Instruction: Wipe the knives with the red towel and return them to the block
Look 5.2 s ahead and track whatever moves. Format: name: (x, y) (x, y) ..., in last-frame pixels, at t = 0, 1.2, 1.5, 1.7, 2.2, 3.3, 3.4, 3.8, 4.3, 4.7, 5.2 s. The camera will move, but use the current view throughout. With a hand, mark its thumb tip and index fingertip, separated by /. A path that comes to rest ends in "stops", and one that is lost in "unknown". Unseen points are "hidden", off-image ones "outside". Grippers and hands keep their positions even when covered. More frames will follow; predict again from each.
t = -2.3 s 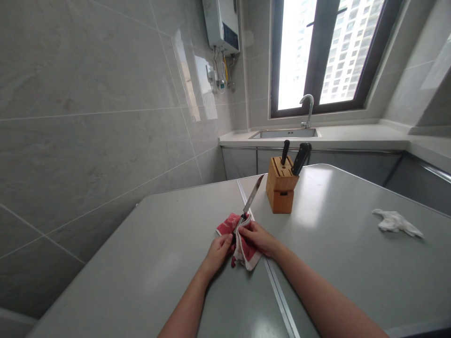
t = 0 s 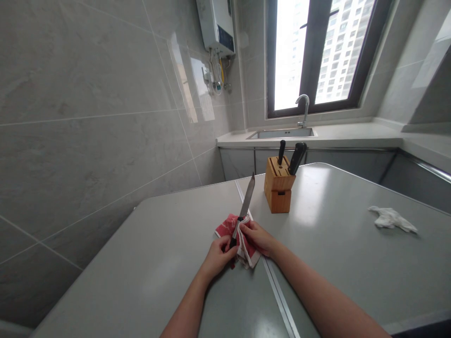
left hand: (240, 246)/(228, 252) (239, 244)/(230, 247) (241, 248)/(229, 247) (240, 248)/(230, 248) (239, 244)/(232, 248) (232, 236)/(237, 256) (232, 236)/(236, 255) (234, 237)/(235, 247) (233, 236)/(235, 248) (233, 238)/(237, 245) (233, 237)/(236, 240)
right hand: (240, 225)/(237, 228) (242, 222)/(237, 224) (241, 222)/(237, 224) (240, 223)/(238, 226) (241, 221)/(237, 225) (240, 223)/(237, 223) (239, 225)/(236, 225) (237, 227)/(235, 228) (238, 225)/(234, 229) (233, 238)/(232, 228) (234, 231)/(232, 227)

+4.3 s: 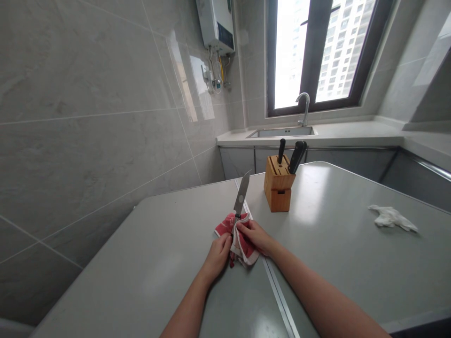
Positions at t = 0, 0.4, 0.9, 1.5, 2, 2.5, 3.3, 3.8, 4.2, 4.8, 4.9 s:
right hand: (237, 224)/(234, 228) (233, 237)/(232, 227) (233, 230)/(231, 226) (237, 224)/(234, 226) (242, 218)/(238, 221) (242, 217)/(239, 221) (243, 215)/(237, 221) (234, 233)/(232, 228) stops

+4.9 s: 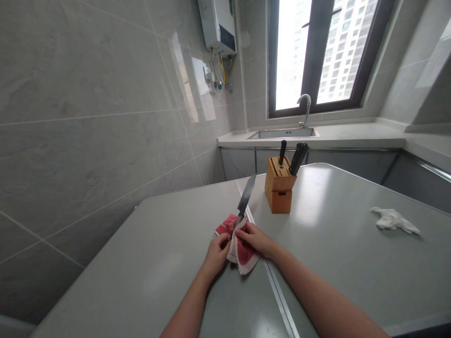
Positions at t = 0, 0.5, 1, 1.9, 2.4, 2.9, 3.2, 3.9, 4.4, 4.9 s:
large knife with steel and black handle: (242, 207) (244, 208) (245, 208) (244, 208) (240, 208) (237, 207) (235, 205) (205, 167) (269, 162) (272, 164)
left hand: (235, 239)/(234, 247) (234, 236)/(232, 250) (235, 238)/(233, 236) (237, 239)/(237, 240) (237, 241)/(238, 246) (234, 238)/(237, 244) (231, 236)/(234, 240) (176, 190)/(181, 196) (263, 155)/(250, 174) (280, 153)/(266, 167)
right hand: (236, 231)/(233, 228) (244, 217)/(237, 221) (244, 218)/(240, 221) (243, 218)/(239, 222) (242, 219)/(239, 220) (235, 232)/(234, 227) stops

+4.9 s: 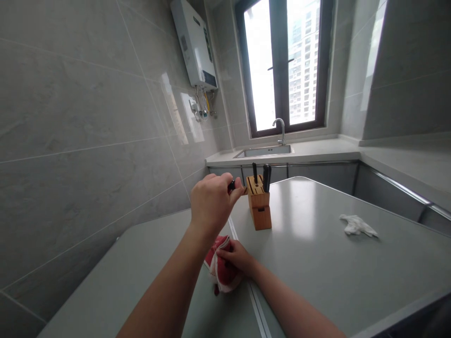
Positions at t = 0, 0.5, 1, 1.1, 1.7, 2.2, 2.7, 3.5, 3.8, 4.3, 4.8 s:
large knife with steel and black handle: (238, 187) (246, 170) (251, 170) (251, 172) (254, 190) (252, 185) stops
small black-handled knife: (256, 178) (256, 178) (256, 178) (256, 178) (256, 178) (256, 178) (256, 181) (205, 227) (203, 238) (218, 248) (220, 249)
left hand: (236, 180)/(229, 192) (251, 164)/(242, 172) (255, 165)/(246, 172) (257, 167)/(246, 175) (258, 173)/(249, 182) (258, 162)/(251, 159) (260, 166)/(256, 165) (189, 240)/(188, 241) (189, 253)/(187, 254) (203, 260)/(203, 259) (210, 265)/(211, 264)
right hand: (218, 252)/(218, 249) (217, 252)/(218, 250) (217, 253)/(217, 250) (216, 253)/(218, 249) (216, 252)/(218, 249) (217, 253)/(218, 249) (217, 253)/(217, 248) (219, 247)/(218, 245) (221, 242)/(220, 243) (220, 248)/(219, 244) (219, 246)/(219, 245)

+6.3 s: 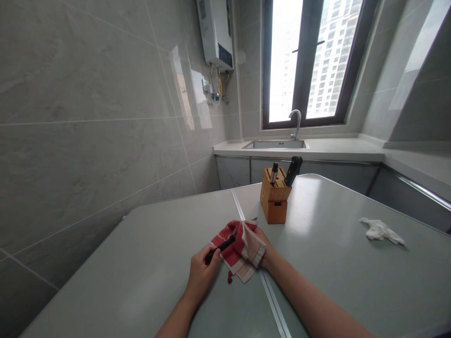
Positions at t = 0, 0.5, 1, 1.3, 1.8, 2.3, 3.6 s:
small black-handled knife: (233, 238) (232, 239) (230, 239) (226, 241) (221, 236) (230, 235) (232, 239)
left hand: (219, 251)/(220, 256) (217, 249)/(218, 256) (215, 248)/(216, 255) (212, 248)/(212, 256) (206, 246)/(207, 254) (215, 248)/(217, 254) (217, 250)/(217, 253)

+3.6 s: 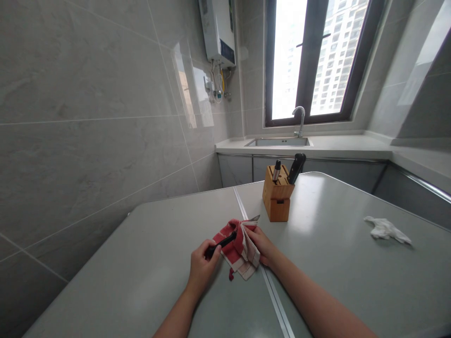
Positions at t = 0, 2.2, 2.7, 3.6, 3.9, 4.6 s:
small black-handled knife: (234, 236) (219, 232) (227, 233) (233, 235) stops
left hand: (220, 247)/(219, 250) (200, 238)/(201, 244) (207, 239)/(207, 244) (227, 252)/(230, 250) (228, 252)/(233, 242) (225, 249)/(231, 243)
right hand: (242, 226)/(237, 223) (250, 219)/(241, 222) (245, 222)/(242, 223) (236, 237)/(234, 232) (237, 236)/(234, 234) (238, 234)/(235, 233)

